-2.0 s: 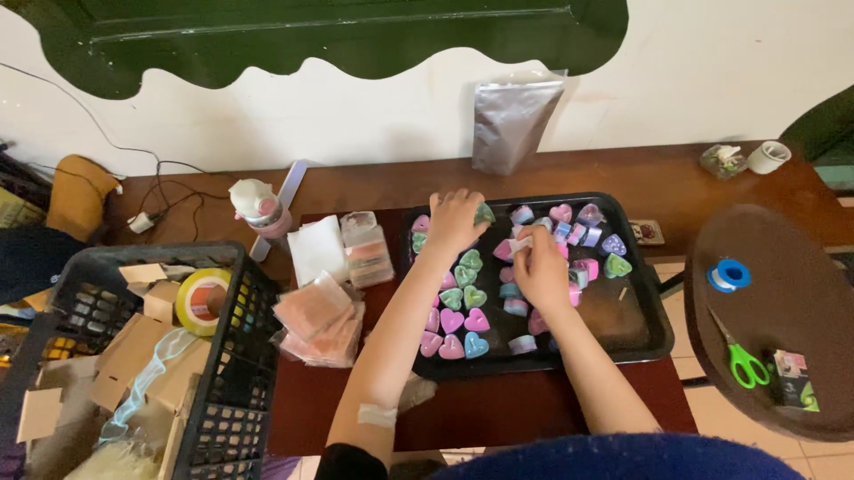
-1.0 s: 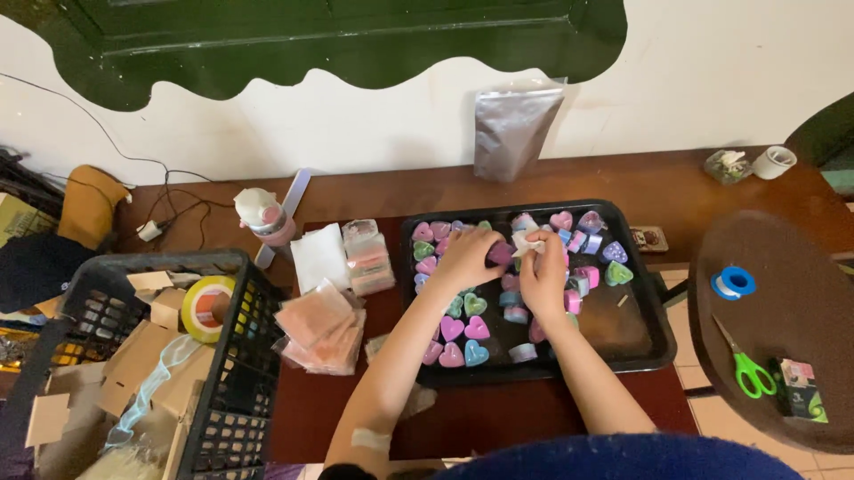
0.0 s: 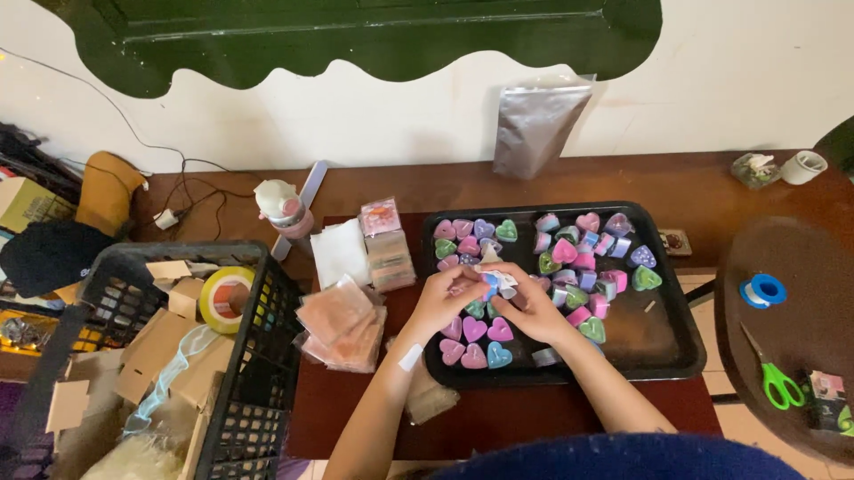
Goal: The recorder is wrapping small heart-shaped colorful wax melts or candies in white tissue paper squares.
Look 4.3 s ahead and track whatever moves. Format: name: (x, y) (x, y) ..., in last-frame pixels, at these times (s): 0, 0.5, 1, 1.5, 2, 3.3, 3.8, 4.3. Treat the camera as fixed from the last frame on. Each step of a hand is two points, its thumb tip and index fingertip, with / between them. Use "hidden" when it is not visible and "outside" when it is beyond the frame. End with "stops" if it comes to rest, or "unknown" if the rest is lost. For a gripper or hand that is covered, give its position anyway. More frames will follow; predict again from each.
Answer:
white tissue: (503, 280) (499, 273) (502, 278) (497, 275) (506, 286) (506, 281) (518, 283) (568, 255)
pink and blue wax heart: (488, 284) (480, 281) (478, 280) (480, 276) (491, 285) (491, 279) (487, 281) (524, 266)
left hand: (482, 289)/(481, 282) (469, 271)/(485, 281) (474, 278)/(478, 277) (478, 280)/(480, 281) (478, 277)/(496, 300) (495, 297)/(478, 269) (497, 293)/(474, 272) (534, 277)/(522, 251)
right hand: (493, 303)/(483, 270) (492, 299)/(483, 270) (504, 297)/(490, 273) (492, 296)/(488, 259) (489, 298)/(486, 272) (491, 294)/(486, 259) (498, 293)/(501, 275) (577, 240)/(573, 245)

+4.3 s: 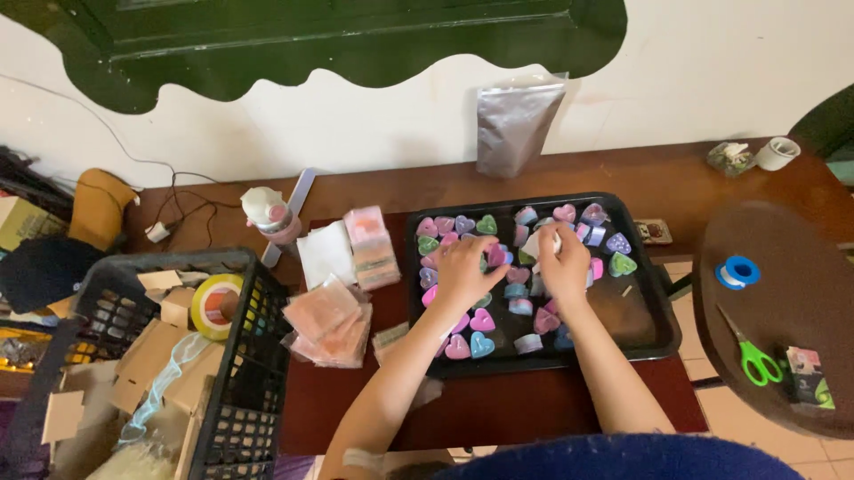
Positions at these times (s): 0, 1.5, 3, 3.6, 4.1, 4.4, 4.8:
white tissue: (538, 244) (494, 256) (470, 274) (476, 282) (482, 261) (536, 230) (527, 234)
pink layered wax heart: hidden (482, 269) (456, 278) (471, 278) (452, 267) (451, 274) (479, 272)
left hand: (506, 267)/(494, 241) (485, 282)/(477, 258) (470, 297)/(452, 266) (475, 295)/(449, 265) (462, 278)/(442, 254) (463, 280)/(449, 260) (494, 269)/(482, 259)
right hand: (545, 229)/(543, 234) (492, 264)/(484, 246) (468, 279)/(458, 253) (480, 265)/(460, 261) (478, 262)/(469, 254) (531, 230)/(523, 227) (523, 237)/(518, 228)

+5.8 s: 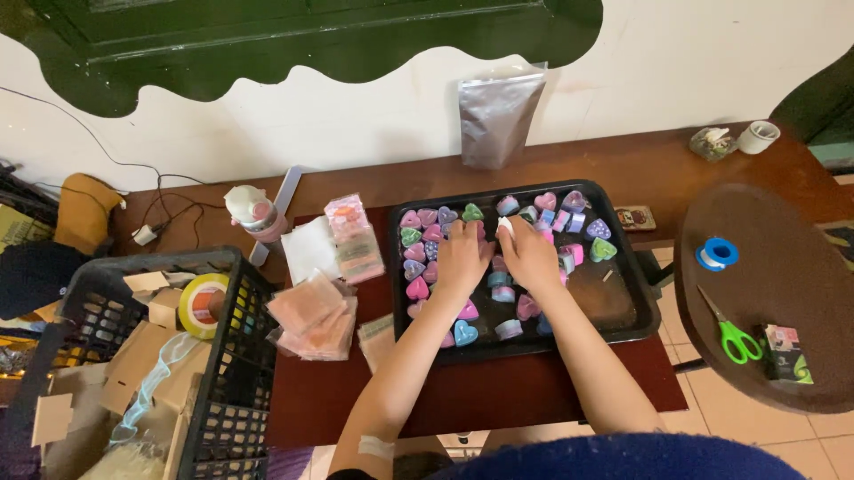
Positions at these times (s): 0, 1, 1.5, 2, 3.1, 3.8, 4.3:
white tissue: (504, 227) (492, 231) (454, 253) (466, 258) (457, 264) (419, 241) (376, 228)
pink and pale blue wax heart: (499, 263) (479, 264) (454, 272) (464, 277) (447, 271) (406, 247) (367, 225)
left hand: (489, 246)/(476, 225) (487, 282)/(481, 249) (460, 285)/(446, 260) (465, 289)/(460, 269) (453, 281)/(440, 254) (412, 254)/(395, 239) (367, 235)/(365, 225)
right hand: (500, 229)/(505, 224) (494, 235)/(490, 228) (464, 256)/(443, 245) (477, 253)/(466, 280) (455, 268)/(444, 246) (420, 241)/(408, 235) (373, 241)/(369, 218)

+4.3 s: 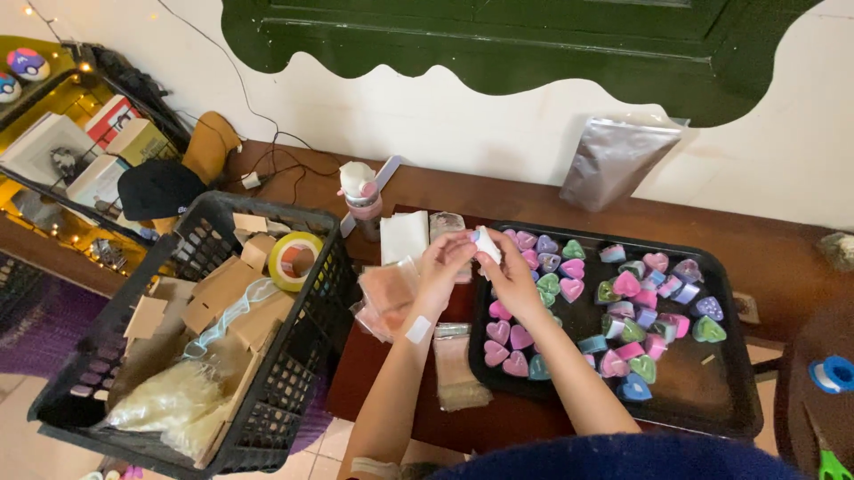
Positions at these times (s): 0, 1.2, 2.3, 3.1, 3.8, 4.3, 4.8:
white tissue: (486, 244) (492, 250) (490, 266) (502, 261) (632, 252) (619, 295) (604, 300)
pink and pale blue wax heart: (474, 237) (474, 247) (474, 259) (477, 268) (528, 294) (543, 309) (572, 311)
left hand: (470, 247)/(469, 237) (470, 251)/(477, 236) (470, 255)/(469, 241) (470, 250)/(485, 252) (524, 287)/(531, 275) (554, 322)/(542, 286) (573, 320)/(575, 290)
right hand: (480, 256)/(481, 232) (480, 263)/(488, 236) (471, 279)/(484, 255) (489, 272)/(495, 263) (615, 252)/(612, 246) (617, 298)/(615, 298) (612, 293)/(608, 287)

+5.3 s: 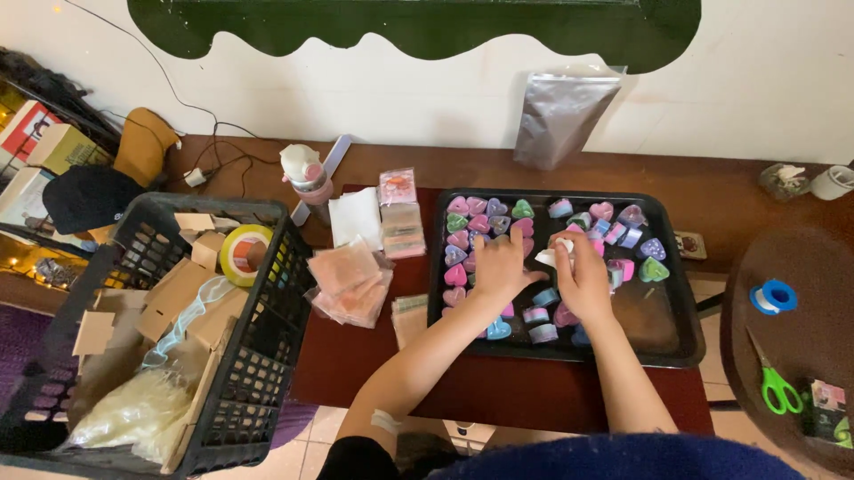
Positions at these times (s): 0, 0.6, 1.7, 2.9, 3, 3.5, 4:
white tissue: (554, 252) (553, 252) (549, 252) (553, 260) (553, 260) (552, 246) (493, 236)
blue layered wax heart: (544, 297) (544, 297) (544, 297) (532, 289) (531, 286) (523, 260) (481, 235)
left hand: (546, 280)/(514, 236) (524, 280)/(513, 234) (523, 270)/(522, 246) (532, 295)/(534, 292) (521, 293)/(535, 290) (516, 267)/(528, 258) (479, 252)/(481, 224)
right hand: (560, 245)/(557, 238) (558, 247)/(556, 239) (551, 248)/(552, 237) (554, 250)/(555, 239) (553, 249)/(553, 239) (558, 234)/(548, 230) (486, 253)/(492, 224)

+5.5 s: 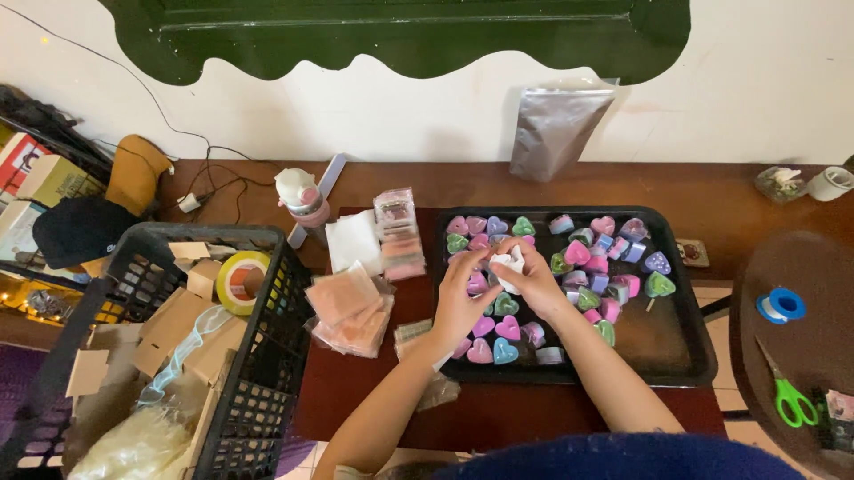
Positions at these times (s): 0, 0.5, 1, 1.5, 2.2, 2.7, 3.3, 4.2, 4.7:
white tissue: (508, 267) (517, 266) (521, 276) (515, 272) (526, 268) (505, 282) (591, 282) (595, 284) (559, 278)
blue layered wax heart: (490, 267) (497, 274) (512, 281) (492, 270) (509, 281) (492, 273) (514, 301) hidden hidden
pink and blue striped wax heart: (534, 333) (534, 333) (534, 333) (534, 333) (534, 333) (534, 333) (534, 333) (534, 333) (536, 301)
left hand: (500, 286)/(483, 249) (499, 287)/(495, 253) (510, 296)/(505, 265) (501, 287)/(490, 255) (512, 298)/(502, 268) (496, 279)/(491, 266) (534, 303)/(510, 289) (549, 301)/(538, 302) (533, 311)/(533, 289)
right hand: (494, 267)/(500, 258) (507, 256)/(510, 245) (512, 252)/(509, 255) (503, 266)/(504, 257) (512, 252)/(513, 260) (503, 269)/(505, 258) (591, 262)/(590, 264) (590, 266)/(593, 266) (575, 276)/(574, 272)

